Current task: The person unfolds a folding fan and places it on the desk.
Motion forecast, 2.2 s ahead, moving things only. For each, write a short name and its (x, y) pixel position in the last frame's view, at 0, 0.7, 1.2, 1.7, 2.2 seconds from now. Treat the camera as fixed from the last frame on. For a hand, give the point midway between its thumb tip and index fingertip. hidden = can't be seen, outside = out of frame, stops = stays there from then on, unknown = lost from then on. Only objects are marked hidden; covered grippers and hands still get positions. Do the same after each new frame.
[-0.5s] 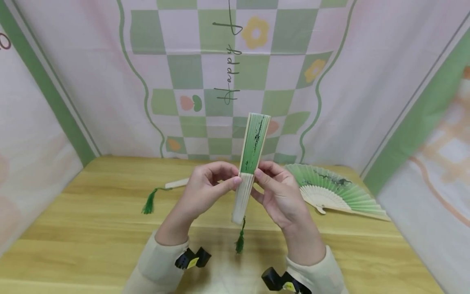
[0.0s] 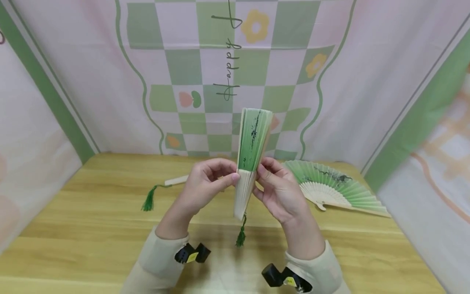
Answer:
green folding fan with tassel: (249, 163) (244, 152) (243, 146) (241, 143) (241, 139)
left hand: (248, 174) (236, 170) (229, 164) (222, 161) (222, 154)
right hand: (270, 164) (274, 160) (279, 158) (281, 155) (286, 154)

